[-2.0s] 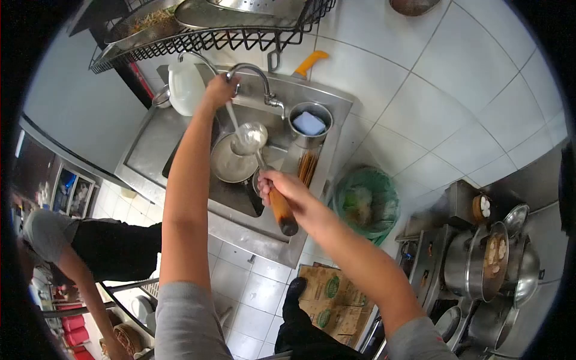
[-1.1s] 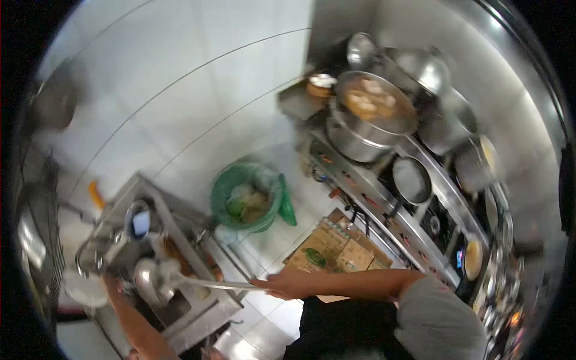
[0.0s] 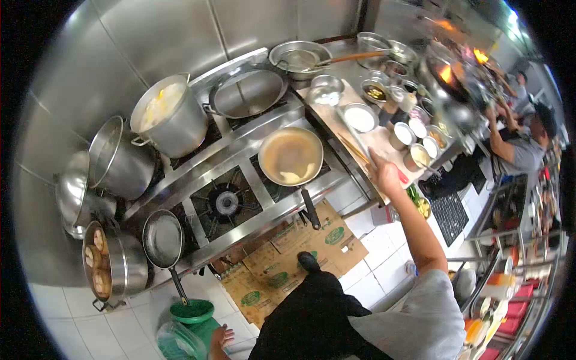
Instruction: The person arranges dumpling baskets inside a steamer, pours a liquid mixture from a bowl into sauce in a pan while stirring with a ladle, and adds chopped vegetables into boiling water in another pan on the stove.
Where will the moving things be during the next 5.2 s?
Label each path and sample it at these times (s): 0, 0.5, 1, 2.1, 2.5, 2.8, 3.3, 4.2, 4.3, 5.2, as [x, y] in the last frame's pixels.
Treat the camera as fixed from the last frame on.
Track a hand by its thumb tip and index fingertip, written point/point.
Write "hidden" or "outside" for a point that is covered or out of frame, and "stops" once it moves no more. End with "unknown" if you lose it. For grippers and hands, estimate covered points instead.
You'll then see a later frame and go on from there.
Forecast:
long steel ladle with wooden grip: [353, 133] [357, 102] [337, 99] hidden hidden hidden hidden hidden hidden hidden
bamboo dumpling basket: [102, 283] [102, 283] [100, 282] [85, 298] [83, 290] [95, 266] [90, 268] [94, 266] stops
bamboo dumpling basket: [92, 257] [92, 257] [92, 257] [89, 259] [110, 262] stops
left hand: [224, 326]/[228, 327] [198, 342]/[202, 342] [104, 292]/[103, 293] [88, 307]/[86, 306] [88, 299]/[86, 299] [100, 276]/[99, 276] [96, 305]/[95, 306] [129, 323]/[130, 322] [131, 325]/[132, 325] [127, 324]/[127, 323]
right hand: [371, 167]/[372, 147] [370, 123]/[366, 111] [313, 119]/[307, 105] [94, 261]/[92, 259] [108, 254]/[108, 253] [92, 255]/[89, 254] [91, 246]/[91, 245] [97, 272]/[97, 269] [95, 273]/[96, 270] [113, 255]/[112, 252]

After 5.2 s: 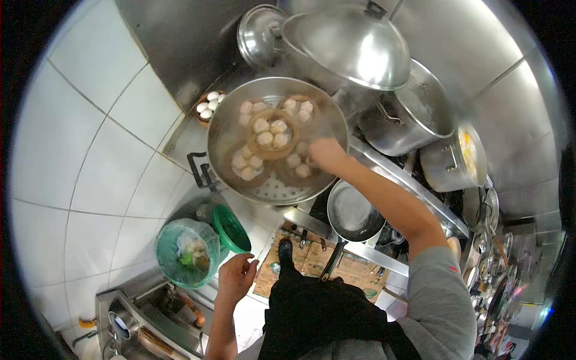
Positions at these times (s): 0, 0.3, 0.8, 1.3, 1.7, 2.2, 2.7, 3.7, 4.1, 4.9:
long steel ladle with wooden grip: hidden hidden [478, 270] [478, 270] [478, 270] [478, 270] [475, 280] [496, 306] [424, 317] [126, 347]
steel bowl of white slurry: hidden [471, 276] [471, 276] [471, 276] [471, 276] [471, 276] [471, 276] [472, 288] [388, 344] outside
domed steel steamer lid: [355, 47] [355, 47] [346, 47] [303, 118] [289, 137] [287, 134] [277, 123] stops
left hand: [257, 264]/[252, 260] [278, 170]/[278, 149] [360, 0]/[365, 3] [304, 50]/[308, 36] [296, 94]/[301, 85] [296, 83]/[301, 71] [459, 299]/[454, 297] [467, 285]/[465, 284] [370, 348]/[367, 343] outside
right hand: [315, 163]/[314, 155] [369, 196]/[365, 179] [394, 290]/[391, 282] [354, 205]/[392, 164] [333, 195]/[358, 164] [395, 250]/[397, 243] [470, 293]/[475, 289] [477, 330]/[475, 328] [424, 355]/[422, 352] [145, 354]/[143, 348]

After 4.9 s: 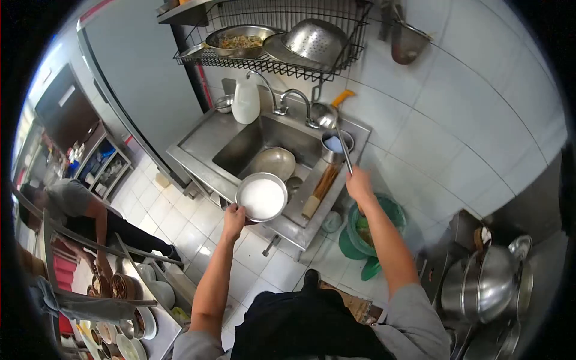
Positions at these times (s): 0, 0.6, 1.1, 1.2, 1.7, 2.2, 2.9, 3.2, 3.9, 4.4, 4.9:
long steel ladle with wooden grip: [343, 147] [345, 152] [332, 169] [326, 167] [327, 155] [336, 146] [279, 196] [275, 202] [276, 202] [272, 212] [278, 200]
steel bowl of white slurry: [262, 197] [268, 141] [269, 135] [269, 136] [255, 152] [243, 188] [243, 192] [238, 194] [240, 192] stops
left hand: [243, 207]/[246, 208] [254, 148]/[256, 151] [256, 142]/[258, 144] [255, 142]/[257, 145] [240, 159]/[241, 164] [227, 198]/[230, 202] [239, 209]/[239, 209] [230, 204]/[232, 205] [227, 199]/[231, 205] stops
right hand: [348, 172]/[352, 172] [351, 174]/[356, 167] [332, 199]/[338, 193] [328, 198]/[334, 188] [338, 177]/[340, 166] [352, 168]/[354, 158] [297, 224]/[296, 208] [284, 233]/[287, 221] [285, 227]/[288, 221] [280, 235]/[282, 231] [289, 221]/[289, 217]

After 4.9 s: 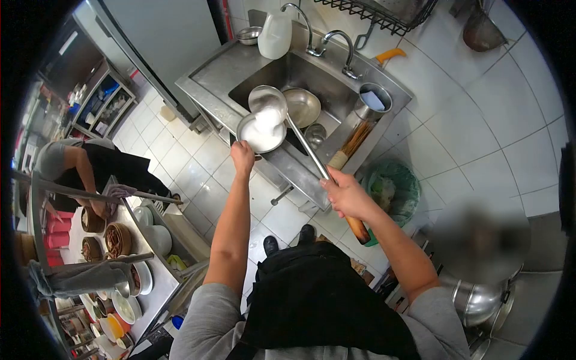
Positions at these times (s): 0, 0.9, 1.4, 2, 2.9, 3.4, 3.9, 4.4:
long steel ladle with wooden grip: [311, 153] [299, 149] [289, 145] [307, 145] [363, 249] outside outside outside
steel bowl of white slurry: [262, 132] [262, 126] [267, 114] [283, 113] [323, 128] [397, 309] outside outside
left hand: [244, 139]/[247, 147] [242, 129]/[243, 136] [249, 116]/[250, 123] [261, 113]/[264, 119] [299, 120]/[296, 124] [393, 302]/[388, 299] outside outside
right hand: [323, 183]/[321, 176] [308, 179]/[305, 180] [286, 186]/[303, 173] [298, 188]/[314, 173] [331, 298]/[334, 277] outside outside outside

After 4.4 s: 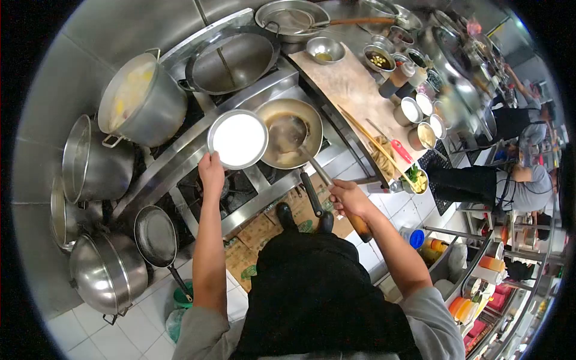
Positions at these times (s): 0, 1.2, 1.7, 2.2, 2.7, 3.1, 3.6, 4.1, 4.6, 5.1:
long steel ladle with wooden grip: [318, 169] [332, 153] [342, 137] [323, 164] [337, 141] [318, 166] [336, 153] [323, 156] [328, 159] [332, 150]
steel bowl of white slurry: [238, 139] [251, 122] [253, 114] [251, 113] [253, 108] [254, 103] [253, 102] [253, 97] stops
left hand: [215, 151]/[220, 156] [232, 133]/[232, 140] [231, 125]/[231, 135] [229, 124]/[230, 133] [229, 118]/[229, 128] [229, 110]/[229, 120] [229, 110]/[228, 120] [228, 104]/[226, 114] [228, 105]/[226, 116] [230, 100]/[229, 110]
right hand: [330, 188]/[329, 191] [349, 170]/[344, 170] [359, 162]/[357, 145] [339, 178]/[335, 180] [355, 164]/[354, 148] [333, 187]/[329, 182] [351, 175]/[346, 165] [336, 183]/[337, 168] [343, 180]/[338, 171] [346, 177]/[347, 158]

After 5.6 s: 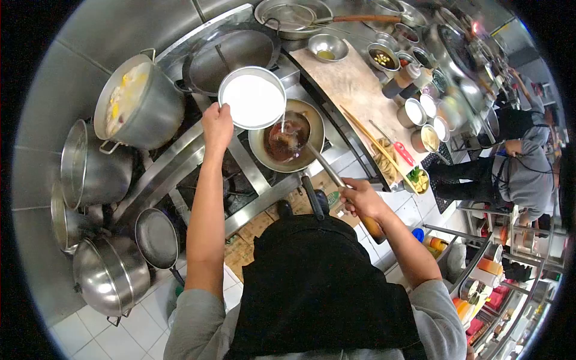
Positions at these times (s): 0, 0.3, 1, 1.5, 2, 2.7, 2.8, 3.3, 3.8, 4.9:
long steel ladle with wooden grip: [327, 168] [342, 157] [320, 172] [341, 157] [314, 177] [341, 148] [338, 152] [319, 174] [340, 155] [344, 156]
steel bowl of white slurry: [252, 98] [251, 97] [250, 99] [252, 95] [248, 92] [231, 109] [231, 109] [238, 108] [245, 103] [241, 102]
left hand: [225, 104]/[223, 114] [223, 103]/[221, 115] [225, 104]/[221, 116] [226, 101]/[221, 113] [221, 101]/[228, 107] [206, 121]/[213, 123] [206, 121]/[213, 125] [212, 118]/[213, 129] [219, 111]/[218, 122] [214, 112]/[222, 116]
right hand: [341, 191]/[336, 184] [355, 182]/[352, 168] [336, 192]/[330, 188] [353, 186]/[354, 169] [332, 195]/[326, 191] [356, 183]/[359, 159] [352, 185]/[354, 163] [336, 198]/[331, 188] [351, 188]/[355, 167] [356, 189]/[356, 170]

